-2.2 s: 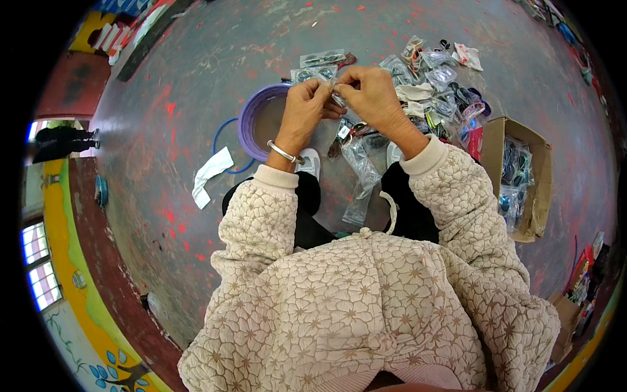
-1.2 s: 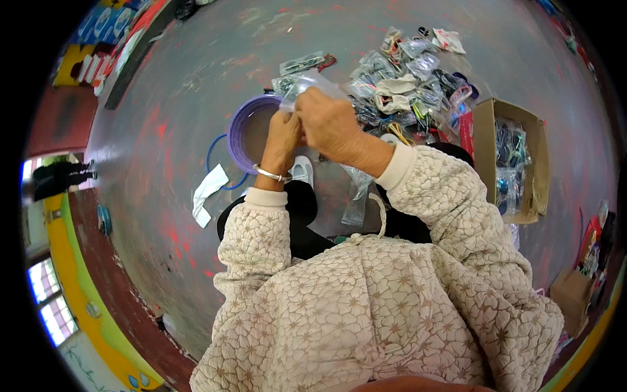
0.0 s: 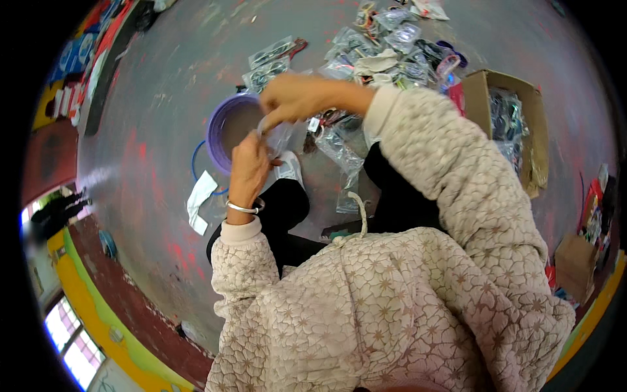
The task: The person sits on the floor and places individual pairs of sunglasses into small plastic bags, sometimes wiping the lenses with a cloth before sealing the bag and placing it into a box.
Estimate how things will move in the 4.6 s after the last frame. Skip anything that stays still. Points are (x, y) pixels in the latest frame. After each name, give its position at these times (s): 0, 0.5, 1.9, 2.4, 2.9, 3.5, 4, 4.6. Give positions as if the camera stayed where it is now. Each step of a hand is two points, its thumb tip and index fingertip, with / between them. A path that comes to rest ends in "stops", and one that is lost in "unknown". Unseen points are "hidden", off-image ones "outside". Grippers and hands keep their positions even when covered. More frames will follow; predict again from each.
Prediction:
small clear plastic bag: (275, 133) (303, 150) (323, 177) (322, 186) (323, 170) hidden hidden hidden
off-white wiping cloth: (377, 67) (372, 78) (349, 95) (324, 98) (351, 95) (393, 97) (367, 101) (294, 109)
pink-framed sunglasses: (294, 91) (294, 91) (294, 91) (290, 92) (328, 75) (359, 70) (277, 52) (312, 138)
left hand: (264, 139)/(270, 137) (283, 161)/(294, 137) (312, 171)/(311, 171) (311, 179)/(321, 169) (309, 165)/(315, 152) (345, 110)/(333, 100) (230, 54)/(262, 36) (280, 78)/(299, 73)
right hand: (266, 130)/(282, 119) (382, 88)/(355, 70) (320, 114)/(309, 108) (303, 122)/(299, 118) (342, 76)/(333, 65) (385, 80)/(374, 69) (325, 76)/(312, 82) (227, 105)/(208, 89)

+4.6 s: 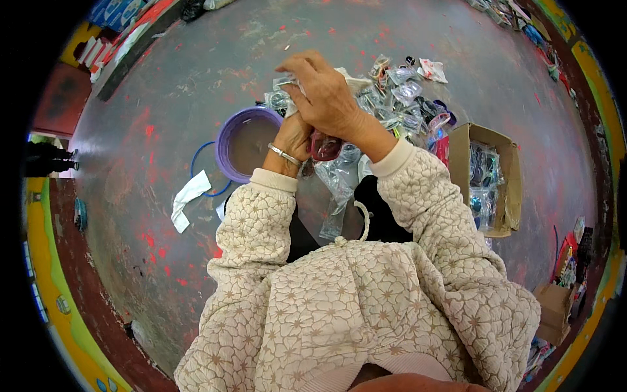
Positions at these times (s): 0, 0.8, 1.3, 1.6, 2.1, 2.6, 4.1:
off-white wiping cloth: (351, 83) (293, 146) (310, 76) (320, 74) (329, 138) (339, 128) (373, 125)
pink-framed sunglasses: (324, 143) (252, 98) (301, 127) (302, 119) (279, 97) (300, 83) (286, 136)
left hand: (315, 88)/(328, 90) (242, 95)/(249, 90) (290, 110)/(304, 105) (295, 105)/(307, 103) (263, 90)/(274, 85) (260, 96)/(262, 83) (293, 110)/(303, 115)
right hand: (291, 81)/(285, 63) (288, 133)/(288, 122) (305, 65)/(306, 52) (318, 54)/(319, 48) (299, 106)/(305, 92) (326, 96)/(320, 92) (356, 71)/(323, 73)

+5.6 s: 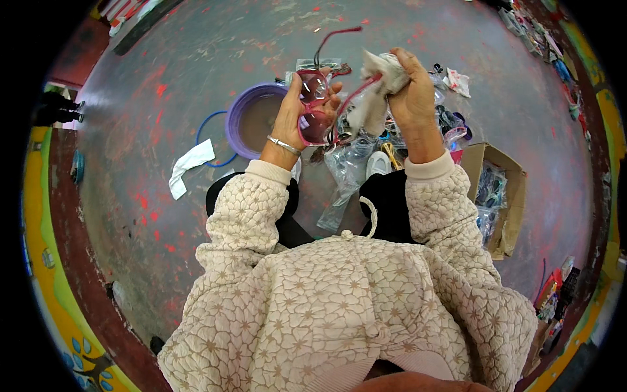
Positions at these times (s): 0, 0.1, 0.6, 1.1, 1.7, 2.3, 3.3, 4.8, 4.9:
off-white wiping cloth: (376, 88) (353, 84) (319, 103) (317, 76) (381, 77) (364, 64) (376, 83) (352, 69) (361, 73)
pink-framed sunglasses: (315, 107) (320, 109) (312, 120) (326, 110) (318, 108) (322, 106) (325, 101) (331, 115) (333, 117)
left hand: (297, 75)/(328, 74) (302, 76)/(329, 79) (301, 80)/(329, 82) (298, 75)/(327, 72) (324, 86)/(336, 76) (320, 78)/(339, 72) (319, 75)/(340, 72) (336, 117)/(342, 90) (337, 117)/(344, 91)
right hand: (396, 56)/(386, 52) (373, 65)/(370, 54) (321, 102)/(317, 93) (325, 91)/(321, 75) (389, 63)/(382, 60) (378, 69)/(378, 61) (389, 68)/(391, 66) (374, 67)/(376, 64) (385, 63)/(385, 60)

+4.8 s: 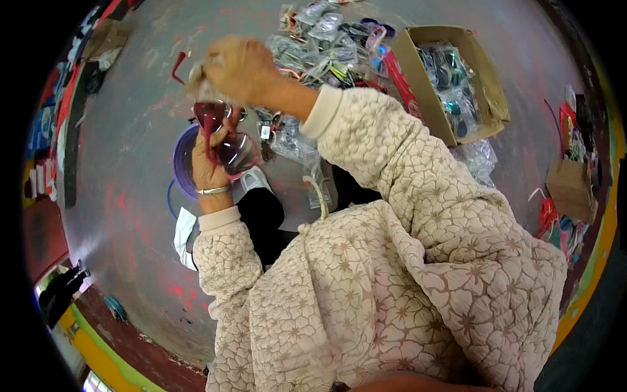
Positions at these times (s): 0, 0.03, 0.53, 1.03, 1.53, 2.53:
off-white wiping cloth: (203, 83) (216, 77) (293, 73) (279, 96) (269, 96) hidden
pink-framed sunglasses: (224, 132) (227, 133) (242, 129) (245, 139) (239, 130) (200, 105)
left hand: (227, 132)/(218, 101) (227, 132)/(220, 101) (248, 128)/(249, 93) (252, 132)/(250, 97) (232, 121)/(244, 112) (200, 100)/(208, 90)
right hand: (219, 63)/(220, 57) (227, 49)/(228, 44) (230, 58)/(247, 57) (225, 103)/(247, 96) (220, 92)/(237, 76) (219, 115)/(225, 105)

